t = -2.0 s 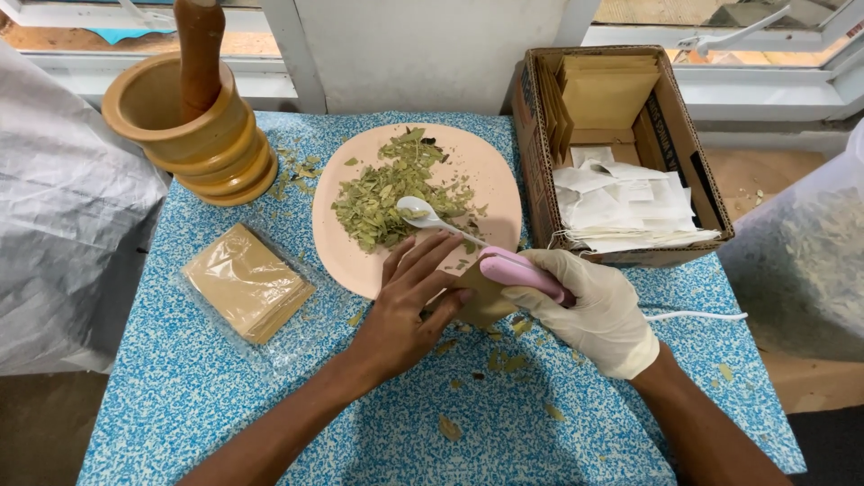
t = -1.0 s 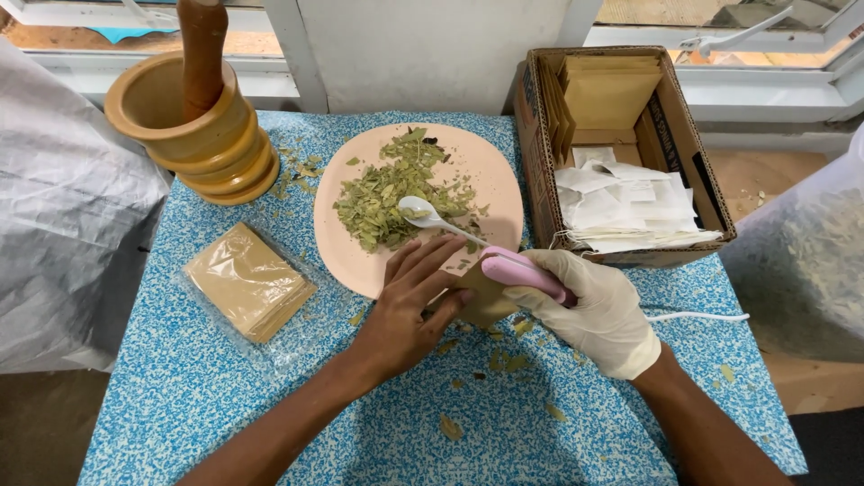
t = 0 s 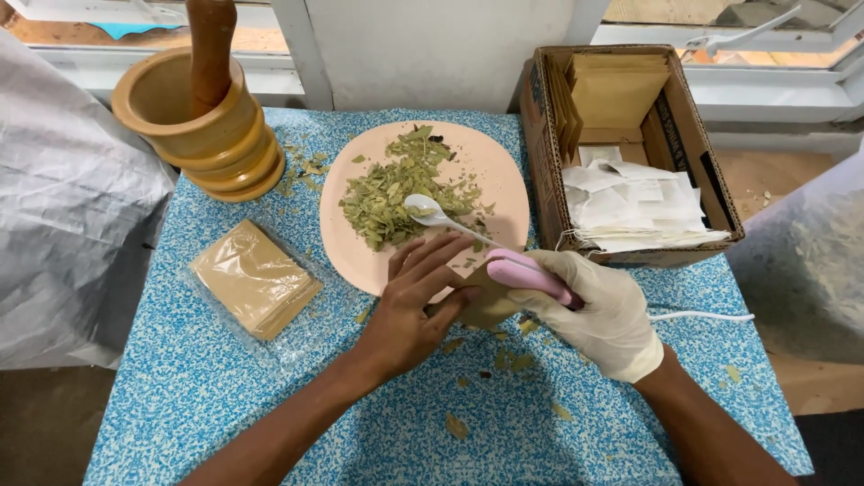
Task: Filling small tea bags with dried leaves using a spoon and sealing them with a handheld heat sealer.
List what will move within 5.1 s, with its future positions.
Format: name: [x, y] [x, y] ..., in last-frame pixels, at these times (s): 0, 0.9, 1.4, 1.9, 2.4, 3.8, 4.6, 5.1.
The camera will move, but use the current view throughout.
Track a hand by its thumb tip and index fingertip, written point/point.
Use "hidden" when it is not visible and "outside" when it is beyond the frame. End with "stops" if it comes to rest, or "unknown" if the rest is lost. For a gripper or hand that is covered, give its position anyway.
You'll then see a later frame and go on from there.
pink handheld heat sealer: [529, 274] [535, 276] [605, 311] [658, 329] [670, 331] [704, 355] stops
brown paper pouch: [487, 300] [481, 292] [471, 262] [476, 268] [478, 273] [623, 119] [637, 89] [627, 93]
left hand: [477, 290]/[471, 290] [472, 290]/[467, 288] [448, 268]/[445, 260] [455, 273]/[451, 270] [459, 278]/[457, 274] [611, 121]/[603, 120] [619, 58]/[627, 59] [591, 65]/[606, 72]
right hand: [515, 296]/[523, 261] [520, 299]/[524, 243] [580, 339]/[588, 259] [637, 347]/[652, 275] [649, 346]/[676, 282] [671, 103]/[669, 100] [681, 66]/[667, 62] [667, 79]/[653, 78]

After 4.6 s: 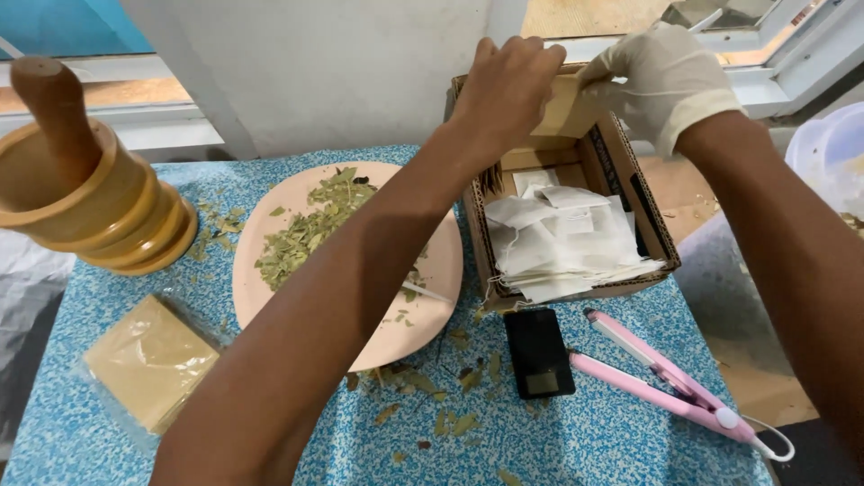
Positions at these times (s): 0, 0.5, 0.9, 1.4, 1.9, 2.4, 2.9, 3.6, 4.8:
brown paper pouch: [564, 108] [558, 111] [552, 114] [550, 123] [552, 118] [557, 118] [561, 116] [544, 124] [544, 124]
white drawstring tea bag: [535, 181] [535, 181] [535, 181] [535, 181] [535, 181] hidden hidden hidden [548, 136]
left hand: [536, 82]/[543, 83] [512, 89]/[528, 96] [506, 102]/[522, 106] [506, 103]/[526, 106] [506, 105]/[530, 92] [505, 113]/[527, 107] [546, 153]/[547, 161] [534, 175]/[532, 177] [506, 111]/[527, 112]
right hand: [600, 85]/[585, 82] [590, 97]/[577, 97] [582, 105]/[567, 103] [564, 129]/[565, 126] [542, 165]/[533, 164] [539, 176]/[537, 162] [544, 188]/[559, 174] [550, 196]/[564, 199] [558, 174]/[579, 180]

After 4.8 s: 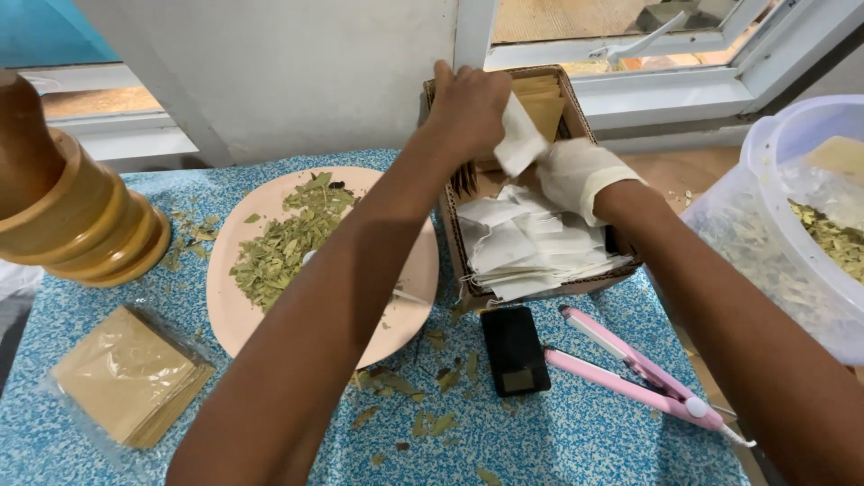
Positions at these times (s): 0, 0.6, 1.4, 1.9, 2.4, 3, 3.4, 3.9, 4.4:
white drawstring tea bag: [518, 138] [424, 190] [340, 345] [344, 354] [343, 345] [341, 348] [339, 349] [338, 358] [341, 360]
left hand: [477, 114]/[497, 114] [395, 200]/[378, 200] [350, 346]/[353, 334] [336, 335]/[342, 344] [327, 328]/[340, 340] [325, 325]/[343, 335] [329, 329]/[343, 337] [336, 335]/[349, 314] [350, 342]/[354, 337]
right hand: [530, 175]/[551, 180] [450, 173]/[444, 152] [349, 329]/[343, 303] [368, 327]/[353, 316] [388, 319]/[380, 316] [374, 334]/[353, 326] [369, 350]/[349, 334] [355, 364]/[340, 341] [355, 362]/[342, 345]

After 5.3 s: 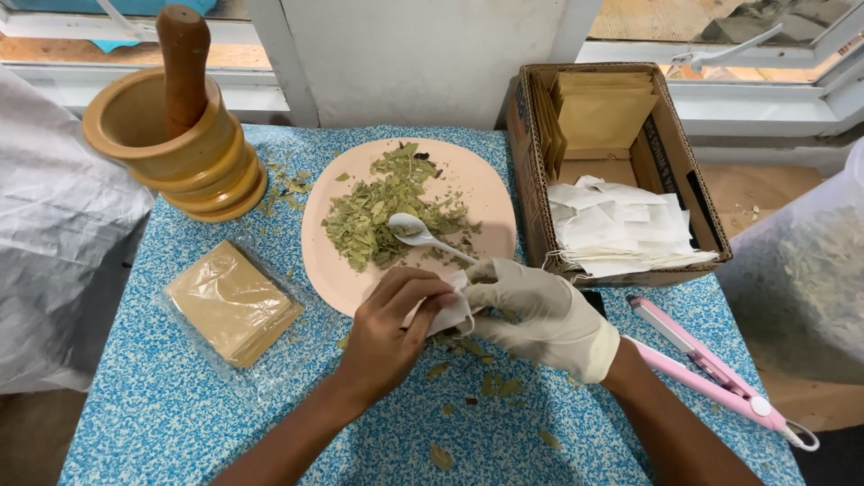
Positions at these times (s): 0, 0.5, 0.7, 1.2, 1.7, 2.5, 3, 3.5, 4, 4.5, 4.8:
white drawstring tea bag: [450, 306] [453, 309] [455, 312] [453, 311] [443, 306] [443, 317] [449, 307] [443, 307] [441, 317] [436, 312] [434, 314]
left hand: [444, 296]/[448, 297] [448, 306]/[454, 295] [448, 305]/[456, 293] [466, 327]/[468, 278] [463, 325]/[457, 273] [482, 353]/[461, 272] [448, 333]/[454, 265] [491, 404]/[458, 254] [474, 338]/[462, 265] [467, 336]/[449, 281] [465, 334]/[443, 284]
right hand: [450, 323]/[440, 305] [463, 326]/[453, 307] [474, 324]/[456, 297] [476, 325]/[457, 304] [474, 316]/[454, 311] [464, 329]/[448, 310] [468, 300]/[458, 289] [452, 312]/[447, 296] [469, 318]/[435, 311] [454, 317]/[439, 305] [458, 313]/[442, 308]

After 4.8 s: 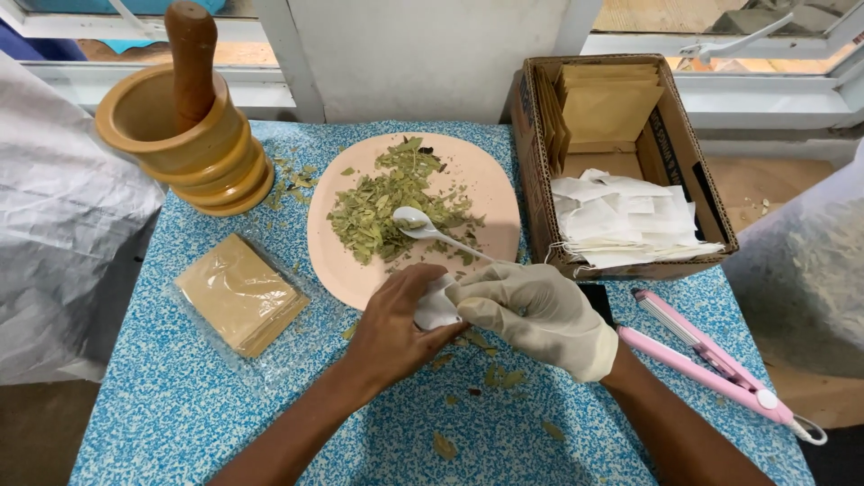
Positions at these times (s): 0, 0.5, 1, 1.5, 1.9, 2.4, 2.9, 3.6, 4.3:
white drawstring tea bag: [436, 305] [433, 297] [441, 301] [436, 287] [392, 264] [311, 232] [302, 234] [327, 242] [439, 293]
left hand: [468, 325]/[446, 276] [458, 317]/[442, 270] [462, 321]/[451, 277] [449, 309]/[442, 262] [420, 280]/[396, 238] [366, 236]/[327, 209] [357, 232]/[313, 209] [367, 246]/[328, 218] [445, 316]/[440, 266]
right hand: [460, 303]/[444, 298] [459, 304]/[440, 299] [455, 309]/[443, 304] [485, 264]/[459, 280] [451, 293]/[442, 288] [339, 320]/[322, 310] [289, 306]/[276, 292] [281, 278]/[277, 263] [460, 287]/[452, 276]

